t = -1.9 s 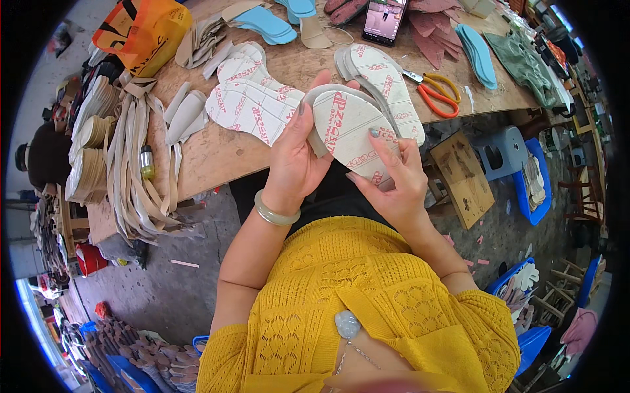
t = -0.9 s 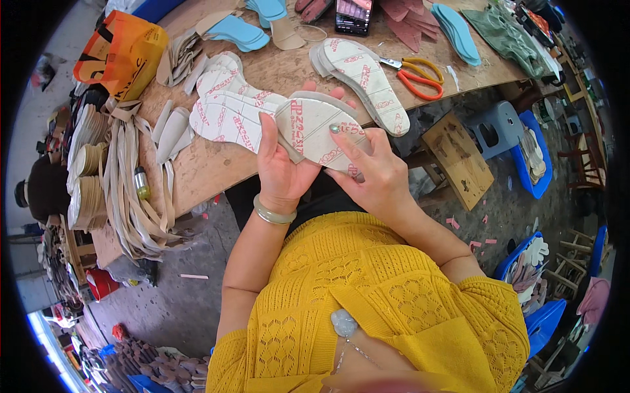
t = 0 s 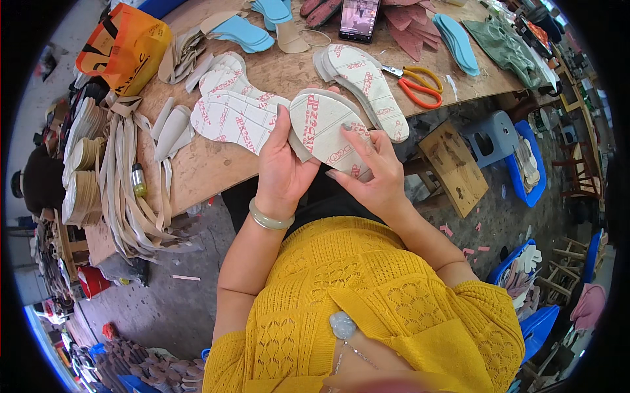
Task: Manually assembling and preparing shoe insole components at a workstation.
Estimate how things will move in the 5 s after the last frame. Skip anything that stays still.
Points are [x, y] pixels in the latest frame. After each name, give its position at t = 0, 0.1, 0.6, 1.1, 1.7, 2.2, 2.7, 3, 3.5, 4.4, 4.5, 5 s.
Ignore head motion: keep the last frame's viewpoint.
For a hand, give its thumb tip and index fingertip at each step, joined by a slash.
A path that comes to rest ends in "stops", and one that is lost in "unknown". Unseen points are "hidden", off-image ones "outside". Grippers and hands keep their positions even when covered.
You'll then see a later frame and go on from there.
white insole with red print: [334, 136] [334, 136] [369, 122] [341, 135] [333, 135] [329, 136] [327, 138] [327, 137] [332, 128] [368, 80] stops
grey-beige toe lining piece: [298, 130] [299, 130] [305, 109] [299, 121] [294, 122] [298, 118] [293, 120] [283, 118] [279, 114] [324, 62] hidden hidden
left hand: [278, 104]/[315, 85] [280, 105]/[316, 86] [269, 97]/[298, 78] [279, 100]/[310, 75] [270, 102]/[313, 77] [288, 111]/[312, 86] [291, 115]/[299, 91] [284, 117]/[287, 94] [285, 112]/[288, 100] [266, 146]/[278, 133] [249, 157]/[260, 146] [215, 162]/[222, 151]
right hand: [338, 174]/[346, 129] [338, 174]/[345, 129] [355, 164]/[376, 117] [343, 173]/[352, 131] [342, 173]/[348, 132] [341, 173]/[337, 136] [339, 173]/[336, 138] [349, 175]/[339, 148] [358, 174]/[354, 152] [370, 100]/[374, 73] [337, 105]/[337, 76] [295, 169]/[267, 153]

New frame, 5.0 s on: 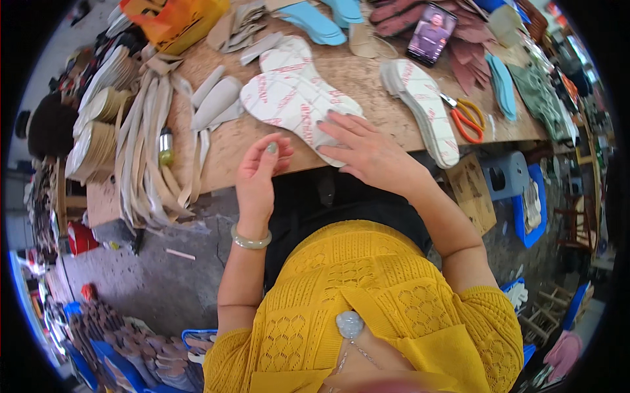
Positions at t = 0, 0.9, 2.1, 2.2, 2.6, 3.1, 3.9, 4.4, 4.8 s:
grey-beige toe lining piece: hidden hidden [361, 92] [358, 93] [329, 113] [210, 90] hidden hidden hidden
grey-beige toe lining piece: [218, 102] [218, 102] [218, 102] [218, 102] [218, 102] [238, 81] [286, 41] [329, 88] [335, 91]
left hand: [267, 146]/[275, 137] [243, 51]/[232, 54] [337, 108]/[331, 74] [334, 108]/[329, 77] [313, 121]/[308, 88] [200, 99]/[196, 78] [267, 41]/[284, 31] [309, 91]/[322, 79] [317, 92]/[324, 85]
right hand: [347, 172]/[325, 151] [335, 176]/[322, 156] [378, 102]/[381, 68] [376, 106]/[378, 70] [347, 129]/[341, 88] [327, 113]/[317, 95] [364, 91]/[354, 69] [364, 103]/[353, 82] [386, 101]/[374, 83]

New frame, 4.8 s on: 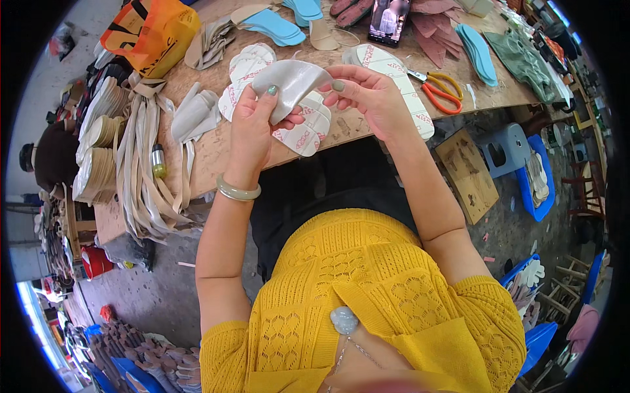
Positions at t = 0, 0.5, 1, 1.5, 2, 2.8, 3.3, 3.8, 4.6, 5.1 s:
grey-beige toe lining piece: [290, 85] [292, 111] [298, 112] [325, 138] [338, 132] [309, 168] [336, 129] [335, 116] [321, 172] [274, 155]
clear plastic backing film: hidden hidden hidden hidden hidden [337, 149] [360, 143] [423, 194] hidden hidden
left hand: [274, 90]/[281, 82] [282, 119]/[281, 98] [280, 113]/[284, 97] [302, 159]/[318, 142] [322, 130]/[318, 127] [318, 112]/[313, 116] [310, 87]/[299, 84] [319, 67]/[306, 59] [347, 157]/[358, 132] [249, 150]/[271, 137]
right hand: [337, 84]/[326, 70] [333, 99]/[322, 78] [337, 103]/[328, 71] [335, 106]/[330, 75] [330, 121]/[329, 96] [330, 158]/[332, 148] [359, 168]/[361, 164] [426, 193]/[432, 188] [328, 182]/[323, 163] [287, 150]/[283, 126]

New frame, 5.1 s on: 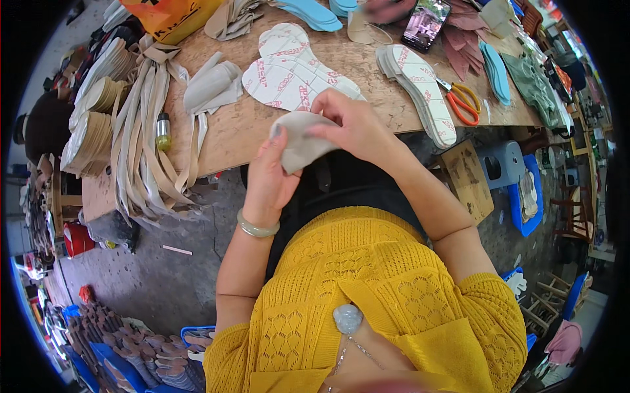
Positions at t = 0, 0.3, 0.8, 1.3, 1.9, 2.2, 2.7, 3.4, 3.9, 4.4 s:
white insole with red print: [297, 89] [297, 89] [297, 89] [344, 95] [376, 111] [438, 97] [404, 78] [412, 119] [409, 120] [405, 121]
grey-beige toe lining piece: [303, 139] [277, 136] [299, 157] [292, 144] [357, 147] [361, 120] [378, 111] [379, 97] [378, 100] [373, 95]
left hand: [280, 129]/[302, 119] [250, 123]/[274, 107] [274, 137]/[305, 126] [265, 124]/[298, 110] [339, 123]/[363, 119] [349, 99]/[368, 94] [363, 91]/[386, 88] [372, 69]/[395, 62] [375, 71]/[400, 65] [384, 90]/[394, 74]
right hand: [318, 135]/[316, 110] [344, 144]/[318, 118] [338, 134]/[314, 113] [393, 136]/[380, 129] [383, 160]/[390, 114] [423, 141]/[443, 99] [406, 124]/[402, 77] [403, 163]/[422, 128] [401, 164]/[419, 127] [399, 166]/[410, 130]

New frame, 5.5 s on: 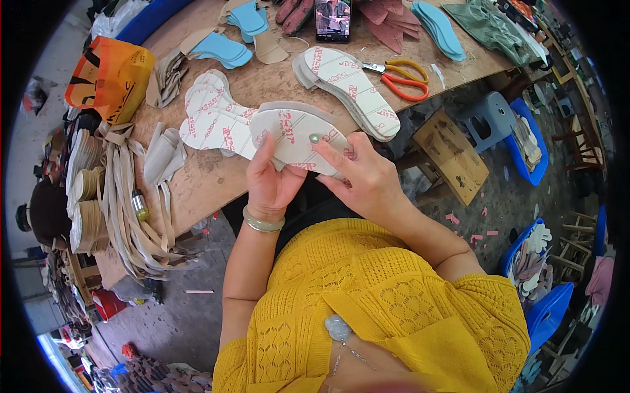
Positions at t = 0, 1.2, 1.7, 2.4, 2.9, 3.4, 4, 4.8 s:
white insole with red print: [303, 141] [347, 81] [342, 83] stops
grey-beige toe lining piece: [276, 106] [305, 68] hidden hidden hidden hidden hidden hidden
printed white insole with blue back: [222, 132] [222, 132] [222, 132] [218, 128] [233, 151] [373, 100] [349, 95] [334, 86]
beige toe lining piece with glossy back: [270, 48] [270, 48] [270, 48] [270, 48] [270, 48] [272, 50] [240, 80] [190, 77]
left hand: [252, 131]/[293, 106] [229, 98]/[208, 69] [205, 177]/[198, 162] [265, 166]/[262, 151] [198, 150]/[198, 135] [261, 49]/[246, 47] [227, 81]/[225, 88] [152, 88]/[153, 87]
right hand: [332, 178]/[318, 143] [365, 115]/[362, 93] [277, 172]/[253, 147] [259, 139]/[240, 127] [285, 179]/[259, 140] [335, 149]/[333, 102] [322, 137]/[313, 106] [317, 121]/[306, 95]

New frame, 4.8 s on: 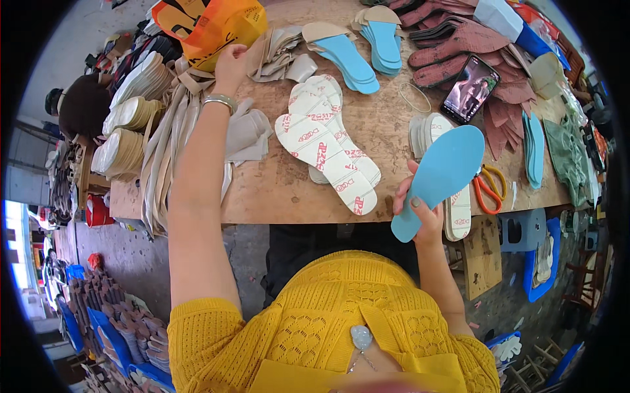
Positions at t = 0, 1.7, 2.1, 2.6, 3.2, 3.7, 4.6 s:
printed white insole with blue back: [442, 175] [397, 120] [390, 156] stops
grey-beige toe lining piece: [253, 55] [370, 147] [386, 197] [404, 216] [371, 185] [325, 159] [254, 163]
grey-beige toe lining piece: [253, 55] [366, 140] [378, 179] [396, 197] [409, 177] [400, 171] [378, 205]
left hand: [252, 53]/[254, 52] [354, 156]/[350, 118] [357, 203]/[324, 156] [387, 226]/[388, 177] [348, 165]/[371, 152] [307, 151]/[314, 131] [375, 203]/[385, 184]
right hand: [414, 201]/[410, 162] [391, 163]/[412, 131] [398, 187]/[396, 176] [400, 207]/[397, 185] [428, 176]/[423, 162] [424, 172]/[420, 159] [403, 203]/[402, 182]

